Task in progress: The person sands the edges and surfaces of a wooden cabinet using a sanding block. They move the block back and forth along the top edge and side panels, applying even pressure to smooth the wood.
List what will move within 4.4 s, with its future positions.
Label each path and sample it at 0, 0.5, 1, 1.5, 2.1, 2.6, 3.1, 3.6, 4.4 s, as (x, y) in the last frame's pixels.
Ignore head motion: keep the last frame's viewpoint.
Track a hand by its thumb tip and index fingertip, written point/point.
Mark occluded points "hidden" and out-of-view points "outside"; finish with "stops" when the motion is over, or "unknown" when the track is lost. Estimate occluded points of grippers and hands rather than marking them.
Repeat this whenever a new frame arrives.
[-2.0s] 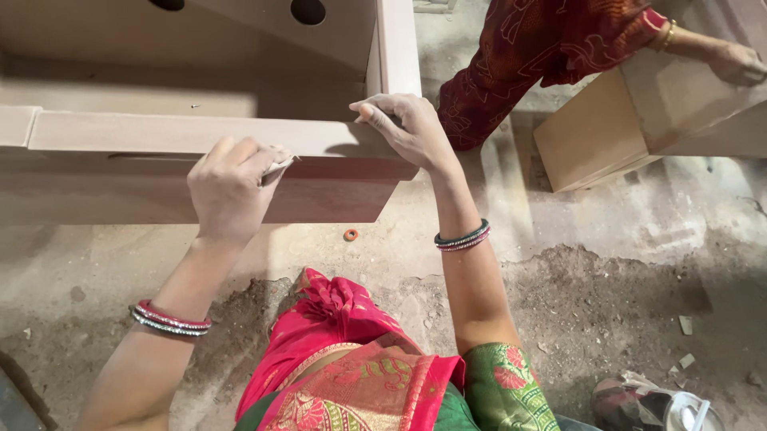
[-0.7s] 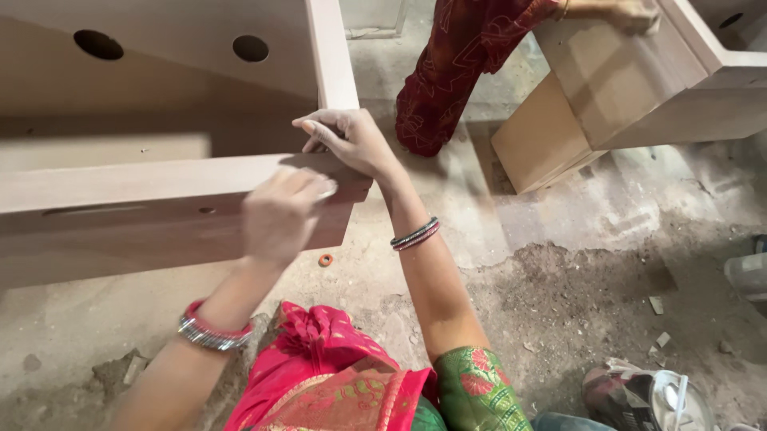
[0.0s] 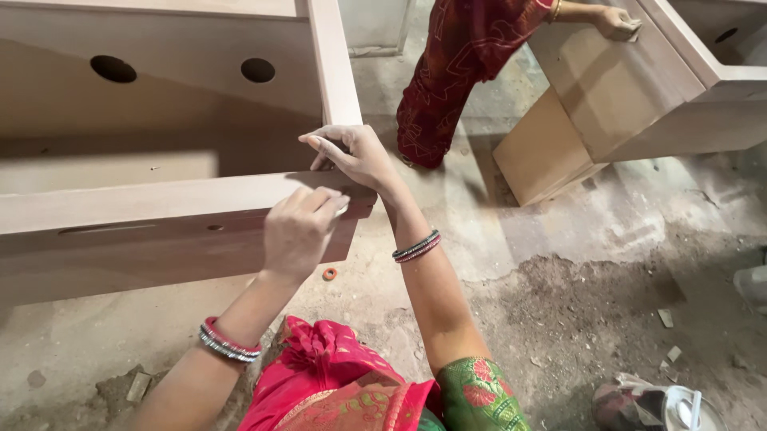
folded piece of sandpaper: (342, 207) (298, 215) (233, 221) (341, 203) (234, 220) (261, 214) (308, 210) (154, 230) (264, 211)
left hand: (338, 211)/(343, 203) (301, 219)/(300, 208) (247, 218)/(242, 204) (336, 206)/(339, 202) (243, 219)/(240, 209) (268, 216)/(263, 209) (311, 216)/(311, 205) (173, 219)/(163, 218) (273, 211)/(267, 206)

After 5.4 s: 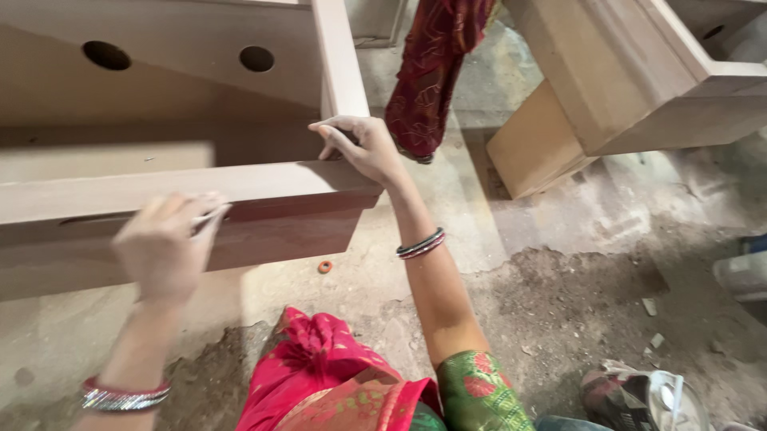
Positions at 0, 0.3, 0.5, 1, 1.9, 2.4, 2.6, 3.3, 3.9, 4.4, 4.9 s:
folded piece of sandpaper: (209, 215) (271, 209) (332, 194) (203, 216) (182, 214) (305, 198) (222, 208) (342, 192) (263, 205) (160, 217) (245, 204)
left hand: (224, 207)/(213, 205) (277, 208)/(270, 203) (334, 196)/(331, 193) (213, 206)/(203, 203) (201, 205)/(191, 202) (310, 200)/(305, 196) (236, 201)/(227, 196) (341, 196)/(339, 194) (266, 202)/(263, 203) (180, 203)/(167, 201) (254, 202)/(249, 198)

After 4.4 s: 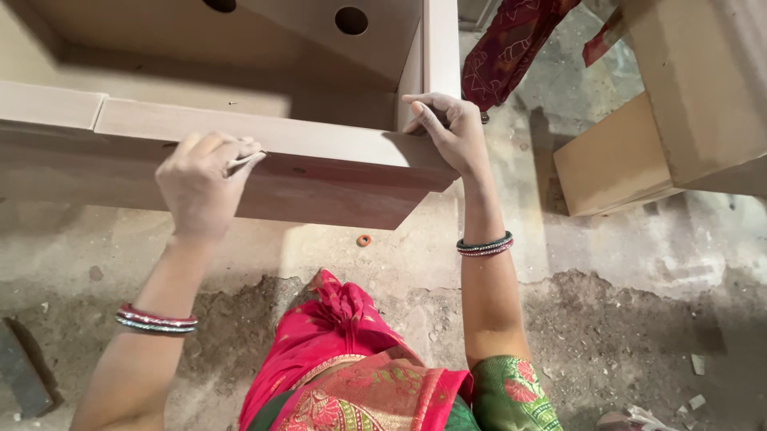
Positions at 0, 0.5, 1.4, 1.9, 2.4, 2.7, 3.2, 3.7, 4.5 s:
folded piece of sandpaper: (244, 160) (321, 165) (310, 166) (384, 173) (436, 172) (299, 162) (401, 160) (352, 166) (271, 154)
left hand: (264, 151)/(253, 147) (330, 164)/(327, 159) (324, 170)/(317, 160) (389, 176)/(384, 167) (438, 175)/(430, 169) (319, 161)/(308, 151) (396, 167)/(400, 154) (352, 166)/(349, 159) (286, 151)/(280, 145)

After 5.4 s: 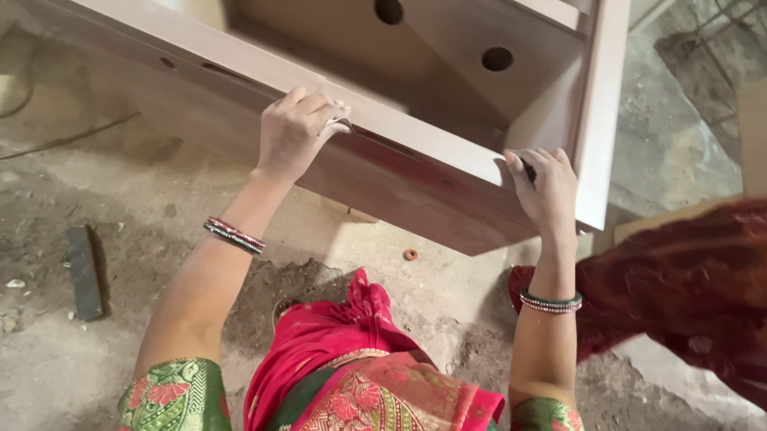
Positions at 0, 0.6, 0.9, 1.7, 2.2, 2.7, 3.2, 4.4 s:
folded piece of sandpaper: (339, 120) (155, 40) (132, 27) (143, 43) (127, 37) (220, 74) (286, 106) (258, 111)
left hand: (342, 131)/(339, 114) (175, 52)/(163, 34) (144, 39)/(130, 20) (156, 40)/(153, 28) (136, 46)/(129, 24) (230, 77)/(225, 64) (298, 112)/(292, 99) (268, 123)/(270, 107)
right hand: (507, 157)/(512, 156) (549, 164)/(559, 179) (543, 159)/(554, 177) (535, 152)/(549, 174) (522, 150)/(539, 170) (504, 141)/(521, 167) (496, 140)/(511, 170) (390, 149)/(423, 125)

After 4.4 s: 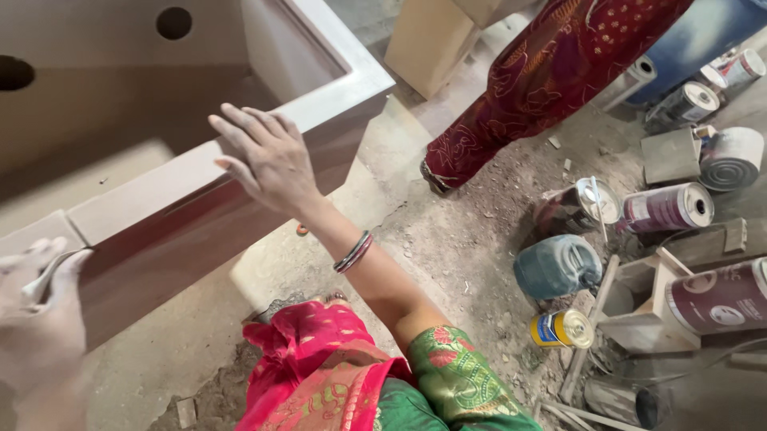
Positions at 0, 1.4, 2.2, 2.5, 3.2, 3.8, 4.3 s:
folded piece of sandpaper: (50, 273) (309, 206) (330, 148) (378, 122) (378, 126) (392, 112) (380, 120)
left hand: (76, 270)/(56, 256) (213, 201)/(199, 182) (193, 156)/(169, 172) (198, 158)/(168, 175) (201, 156)/(170, 173) (202, 152)/(174, 173) (196, 155)/(167, 176)
right hand: (217, 160)/(217, 114) (312, 236)/(315, 191) (318, 157)/(342, 131) (373, 115)/(392, 104) (378, 122)/(386, 111) (389, 104)/(401, 92) (377, 124)/(384, 111)

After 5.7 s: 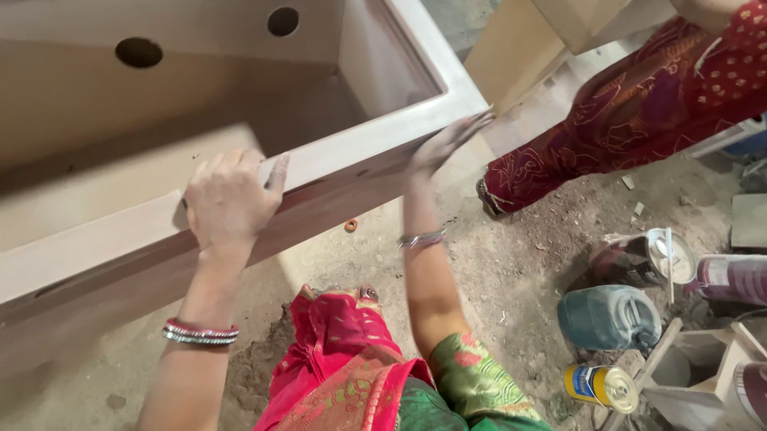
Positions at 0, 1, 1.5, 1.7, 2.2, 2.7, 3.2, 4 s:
folded piece of sandpaper: (475, 125) (483, 119) (479, 118) (440, 136) (469, 123) (326, 164) (353, 153) (441, 106)
right hand: (471, 120)/(491, 111) (481, 107)/(502, 104) (481, 113)/(496, 112) (428, 134)/(462, 124) (467, 114)/(495, 105) (345, 190)/(333, 164) (376, 174)/(362, 157) (437, 108)/(439, 95)

